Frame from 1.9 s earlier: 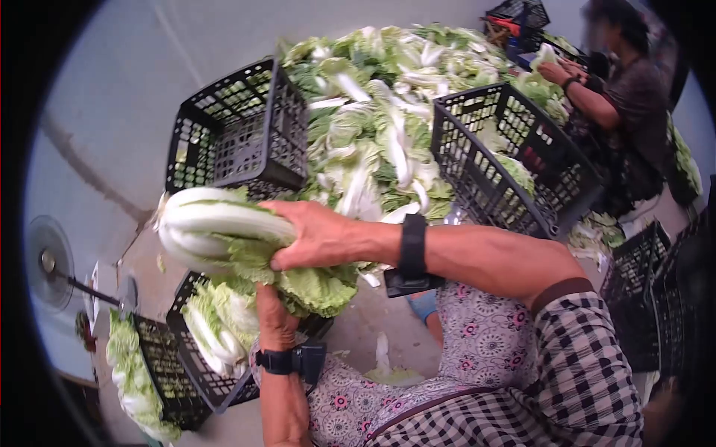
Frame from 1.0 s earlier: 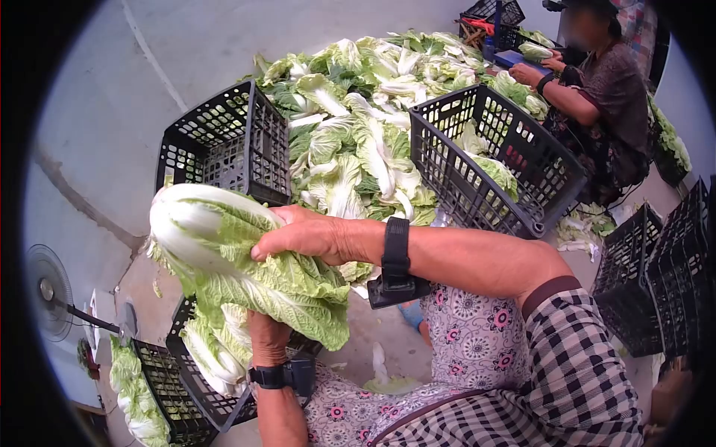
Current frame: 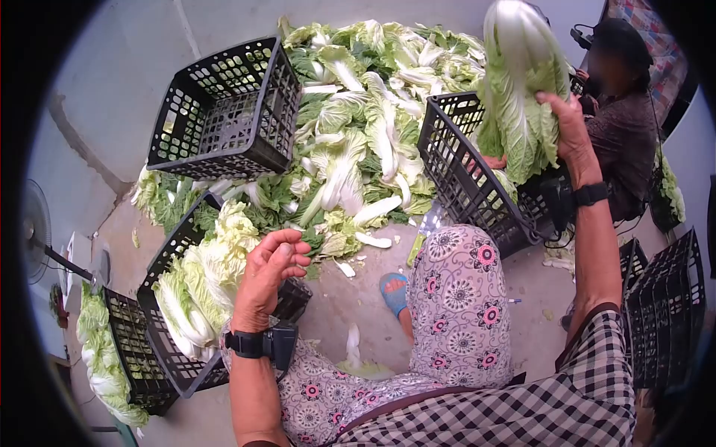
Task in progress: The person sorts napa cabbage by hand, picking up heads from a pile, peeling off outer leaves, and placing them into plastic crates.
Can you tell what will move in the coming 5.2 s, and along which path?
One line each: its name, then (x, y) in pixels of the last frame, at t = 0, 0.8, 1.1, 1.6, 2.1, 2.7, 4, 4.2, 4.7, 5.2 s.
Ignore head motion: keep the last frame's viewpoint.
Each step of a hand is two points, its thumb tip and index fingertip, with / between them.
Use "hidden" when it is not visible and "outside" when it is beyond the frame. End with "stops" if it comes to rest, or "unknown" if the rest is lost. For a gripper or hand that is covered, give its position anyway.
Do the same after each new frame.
napa cabbage with green leaves: (522, 89) (508, 125) hidden hidden hidden hidden hidden hidden hidden hidden
pale green napa cabbage: (179, 313) (179, 313) (179, 313) (179, 313) (180, 312) (159, 304) (269, 232) (260, 222) (359, 118) (509, 109)
left hand: (287, 242)/(297, 236) (307, 242)/(313, 238) (315, 244)/(322, 235) (252, 250)/(262, 238) (196, 330)/(180, 335) (155, 320)/(171, 318) (244, 245)/(252, 218) (239, 247)/(239, 220) (238, 245)/(253, 222) (253, 241)/(264, 229)
right hand: (541, 94)/(534, 81) (513, 123)/(519, 113) (483, 123)/(495, 119) (327, 130)/(324, 113) (269, 219)/(251, 202) (284, 221)/(267, 203) (272, 225)/(263, 178) (281, 220)/(269, 187) (382, 112)/(377, 90) (518, 103)/(519, 94)

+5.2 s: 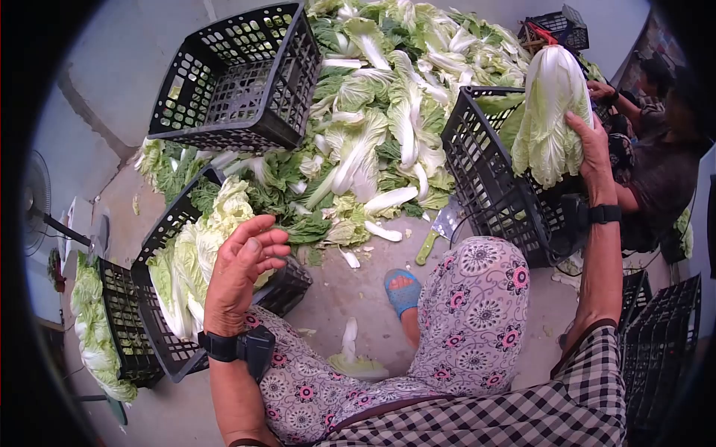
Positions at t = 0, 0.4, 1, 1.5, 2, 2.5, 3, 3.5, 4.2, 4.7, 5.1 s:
pale green napa cabbage: (554, 115) (537, 135) hidden hidden hidden hidden hidden hidden hidden hidden hidden
smooth white napa cabbage: (167, 293) (167, 293) (167, 293) (167, 293) (169, 297) (170, 295) (157, 300) (149, 219) (270, 197) (263, 201) (252, 184)
left hand: (255, 237)/(270, 219) (258, 237)/(270, 220) (194, 244)/(211, 219) (180, 311)/(172, 305) (178, 320)/(169, 320) (183, 319)/(166, 308) (141, 319)/(147, 314) (107, 287)/(121, 241) (287, 250)/(275, 213) (258, 250)/(262, 216) (272, 248)/(260, 218)
right hand: (568, 113)/(567, 102) (540, 126)/(552, 118) (426, 106)/(425, 83) (263, 248)/(245, 200) (266, 237)/(264, 198) (286, 239)/(281, 202) (292, 248)/(282, 210) (280, 243)/(201, 141) (285, 245)/(278, 150) (266, 212)/(262, 154) (270, 232)/(247, 147)

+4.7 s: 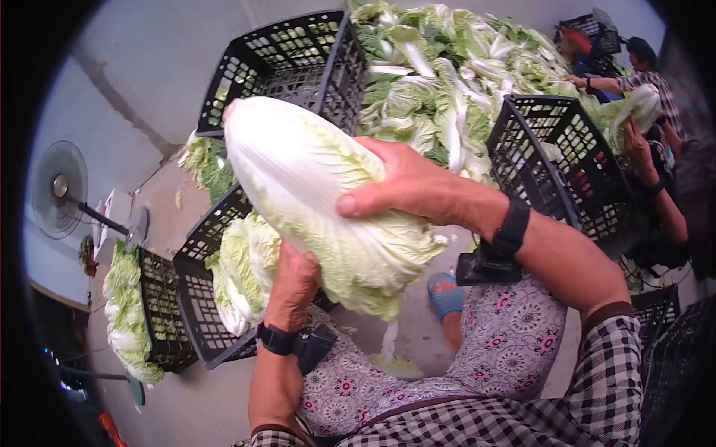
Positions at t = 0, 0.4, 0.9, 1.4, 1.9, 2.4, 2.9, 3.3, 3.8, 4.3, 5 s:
smooth white napa cabbage: (324, 201) (316, 184) (433, 110) (568, 135) (558, 143) hidden hidden hidden hidden hidden hidden
large broad-leaved napa cabbage: (244, 266) (244, 266) (244, 266) (244, 266) (244, 266) (244, 266) (244, 266) (244, 266) (242, 269) (242, 264) (171, 246)
left hand: (319, 246)/(320, 215) (331, 244)/(319, 217) (332, 240)/(333, 217) (355, 253)/(357, 232) (366, 252)/(368, 233) (354, 262)/(361, 238) (244, 279)/(237, 260) (245, 295)/(230, 293) (256, 289)/(245, 292) (257, 280)/(249, 283) (169, 264)/(169, 251)
right hand: (343, 209)/(328, 157) (348, 227)/(315, 150) (464, 114)/(440, 65) (578, 127)/(576, 115) (560, 133)/(579, 113) (474, 126)/(466, 101) (347, 215)/(322, 187) (367, 211)/(344, 182) (366, 214)/(343, 188) (359, 220)/(336, 195) (369, 226)/(347, 194)

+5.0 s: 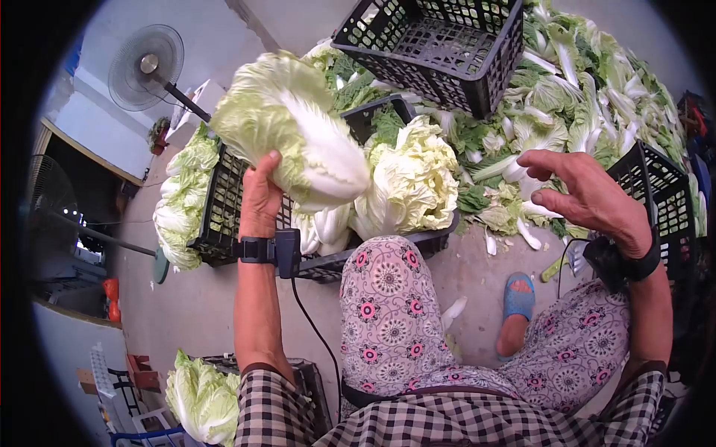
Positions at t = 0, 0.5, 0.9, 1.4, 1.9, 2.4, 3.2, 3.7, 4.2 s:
large broad-leaved napa cabbage: (293, 134) (510, 100) (514, 107) (499, 151) (525, 175) (556, 156) (548, 152) (525, 140) (520, 141)
left hand: (278, 153)/(280, 141) (452, 102)/(460, 83) (501, 152)/(504, 127) (449, 130)/(487, 130) (466, 136)/(517, 153) (494, 160)/(501, 137) (529, 212)/(521, 155) (513, 186)/(500, 142) (496, 170)/(492, 140)
right hand: (540, 200)/(528, 161) (591, 160)/(544, 122) (558, 189)/(555, 143) (552, 226)/(551, 124) (546, 223)/(553, 146) (566, 181)/(575, 122) (576, 173)/(572, 114) (568, 192)/(566, 116) (566, 194)/(550, 152)

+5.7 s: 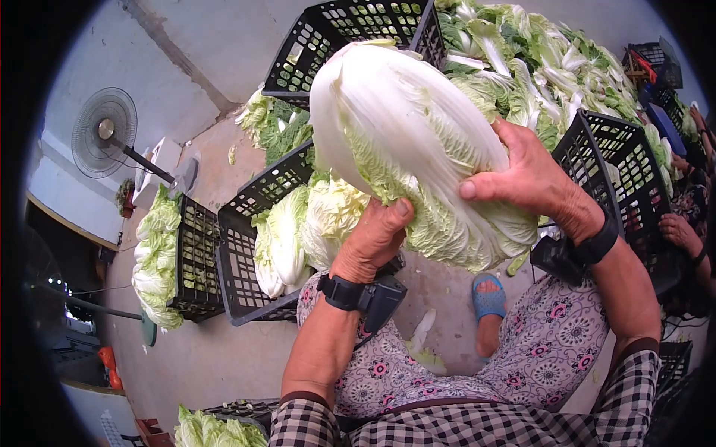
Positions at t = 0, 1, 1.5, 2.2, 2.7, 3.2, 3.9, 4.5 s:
large broad-leaved napa cabbage: (416, 154) (526, 72) (652, 133) (621, 199) hidden hidden hidden hidden
white and green napa cabbage: (289, 235) (289, 235) (289, 235) (289, 235) (289, 235) (287, 238) (264, 221) (444, 209)
left hand: (408, 202)/(419, 164) (422, 193)/(433, 180) (426, 191)/(434, 183) (433, 192)/(438, 186) (264, 187)/(263, 176) (290, 255)/(269, 240) (240, 223)/(248, 221) (292, 210)/(327, 187)
right hand: (461, 192)/(466, 134) (550, 88)/(550, 64) (661, 132)/(665, 122) (634, 172)/(643, 165) (548, 128)/(541, 100) (425, 166)/(422, 137) (453, 170)/(435, 135) (425, 265)/(388, 207)

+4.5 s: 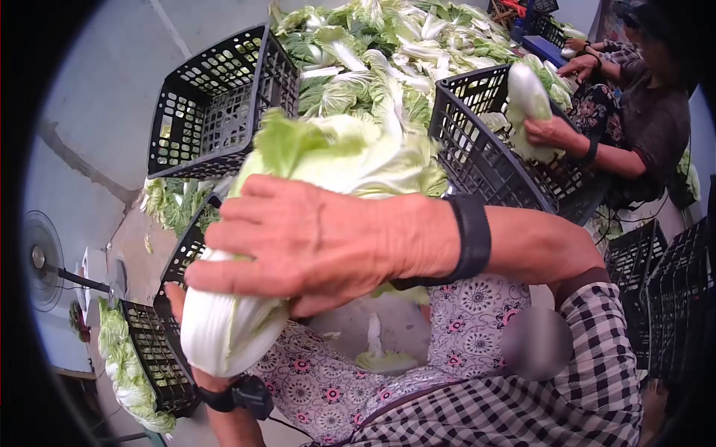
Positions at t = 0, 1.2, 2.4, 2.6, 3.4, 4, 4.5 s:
small napa cabbage: (204, 331) (204, 331) (195, 329) (168, 323) (332, 118) (554, 150) hidden
left hand: (177, 291)/(201, 258) (232, 287)/(214, 271) (198, 338)/(200, 331) (166, 345)/(166, 329) (148, 299)/(155, 251) (262, 302)/(247, 264) (244, 292)/(238, 275)
right hand: (275, 300)/(196, 276) (481, 92)/(480, 74) (387, 138)/(384, 118) (370, 150)/(360, 115) (435, 98)/(430, 25) (570, 144)/(569, 117) (528, 156)/(528, 137)

